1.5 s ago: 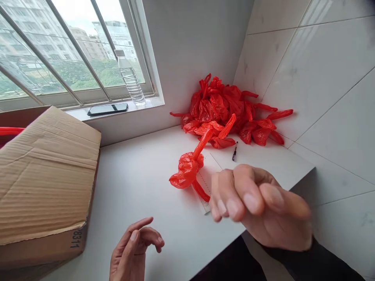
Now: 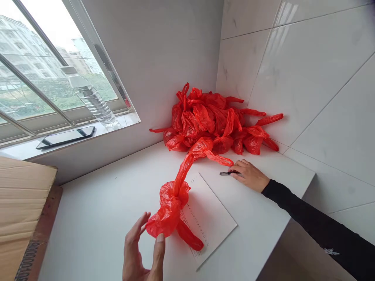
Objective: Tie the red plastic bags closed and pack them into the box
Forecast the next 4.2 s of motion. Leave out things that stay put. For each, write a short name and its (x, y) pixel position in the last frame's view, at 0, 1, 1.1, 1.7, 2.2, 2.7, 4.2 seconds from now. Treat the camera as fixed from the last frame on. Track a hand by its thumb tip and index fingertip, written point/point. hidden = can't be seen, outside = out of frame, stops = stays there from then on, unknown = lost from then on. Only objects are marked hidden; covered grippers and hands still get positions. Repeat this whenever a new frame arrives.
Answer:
black pen: (231, 173) (238, 195) stops
left hand: (162, 234)/(147, 217) (120, 266)/(126, 258) (110, 267)/(117, 262) outside/(94, 280) outside outside outside
right hand: (233, 175)/(228, 174) (134, 252)/(134, 251) (144, 240)/(148, 243) (165, 225)/(167, 230) (186, 233)/(185, 231) outside outside

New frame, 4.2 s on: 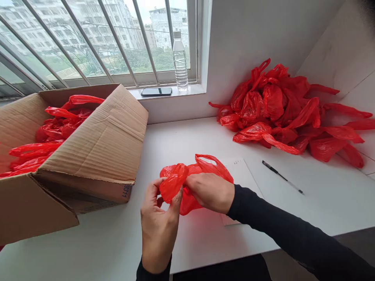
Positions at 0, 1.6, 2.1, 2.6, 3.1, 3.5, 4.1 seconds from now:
red plastic bag: (186, 187) (191, 197) (192, 197) (192, 193) (196, 195) (199, 202) (219, 220)
left hand: (182, 187)/(170, 177) (173, 201)/(173, 189) (168, 200)/(175, 206) (173, 198)/(176, 213) (176, 198)/(173, 204) (162, 201)/(158, 190) (219, 214)/(215, 211)
right hand: (196, 193)/(191, 195) (206, 179)/(204, 177) (208, 182)/(206, 178) (205, 178)/(206, 175) (226, 166)/(221, 163) (262, 148)/(255, 144) (232, 220)/(219, 180)

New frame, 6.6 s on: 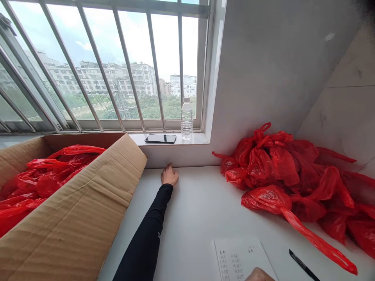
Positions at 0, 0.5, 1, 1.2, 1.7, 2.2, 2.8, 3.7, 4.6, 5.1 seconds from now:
left hand: (177, 168)/(174, 165) (181, 171)/(183, 171) outside outside unknown

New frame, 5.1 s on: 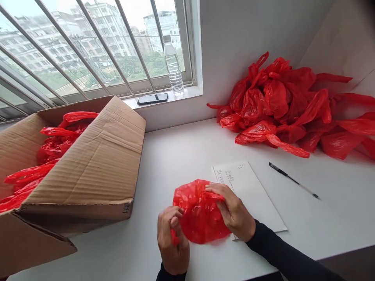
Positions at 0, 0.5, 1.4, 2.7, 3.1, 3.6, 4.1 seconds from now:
red plastic bag: (201, 212) (207, 205) (164, 142) stops
red plastic bag: (257, 133) (257, 133) (257, 128) (205, 219) (211, 217) (210, 222) (217, 234)
left hand: (172, 220)/(181, 215) (192, 202)/(194, 199) (183, 166)/(181, 157) (182, 210)/(186, 212) (198, 210)/(195, 200) (185, 202)/(184, 199) (153, 220)/(165, 207)
right hand: (217, 200)/(206, 192) (236, 189)/(228, 185) (262, 123)/(261, 125) (225, 190)/(226, 195) (222, 194)/(221, 195) (227, 195)/(223, 194) (270, 184)/(260, 196)

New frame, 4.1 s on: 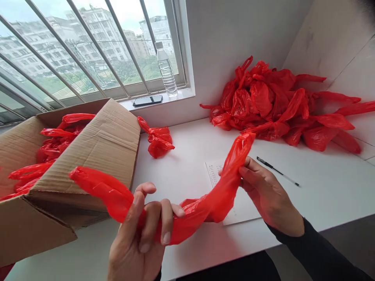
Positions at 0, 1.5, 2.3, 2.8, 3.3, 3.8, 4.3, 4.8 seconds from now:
red plastic bag: (159, 141) (159, 141) (159, 141) (159, 141) (155, 142) (186, 174) (183, 199) (186, 206)
red plastic bag: (196, 209) (193, 230) (198, 213) (196, 214) (246, 134) stops
left hand: (142, 197)/(153, 188) (187, 210)/(189, 201) (171, 214)/(174, 192) (184, 211)/(178, 188) (157, 146)/(150, 142) (176, 178)/(178, 179) (173, 209)/(175, 207) (172, 212)/(165, 197)
right hand: (241, 167)/(235, 178) (201, 205)/(190, 176) (212, 168)/(211, 177) (197, 196)/(192, 185) (245, 127)/(261, 115) (198, 169)/(189, 158) (192, 195)/(185, 186) (210, 194)/(210, 185)

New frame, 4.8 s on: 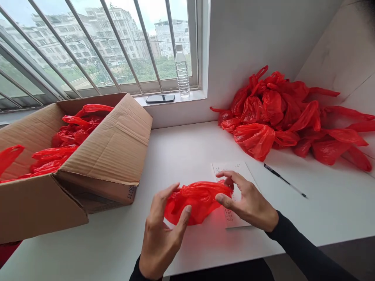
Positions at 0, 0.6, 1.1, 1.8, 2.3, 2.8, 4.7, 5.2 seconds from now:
red plastic bag: (196, 202) (201, 206) (210, 210) (201, 210) (198, 220) (195, 223) (192, 226) (191, 222)
left hand: (182, 206)/(176, 191) (182, 197)/(170, 187) (183, 204)/(180, 208) (177, 229)/(175, 222) (174, 210)/(177, 215) (176, 224)/(179, 237) unknown
right hand: (220, 192)/(219, 185) (236, 202)/(237, 205) (256, 227)/(256, 203) (209, 204)/(210, 206) (210, 216)/(206, 218) (203, 214)/(206, 221) (209, 214)/(203, 215) (204, 224)/(202, 216)

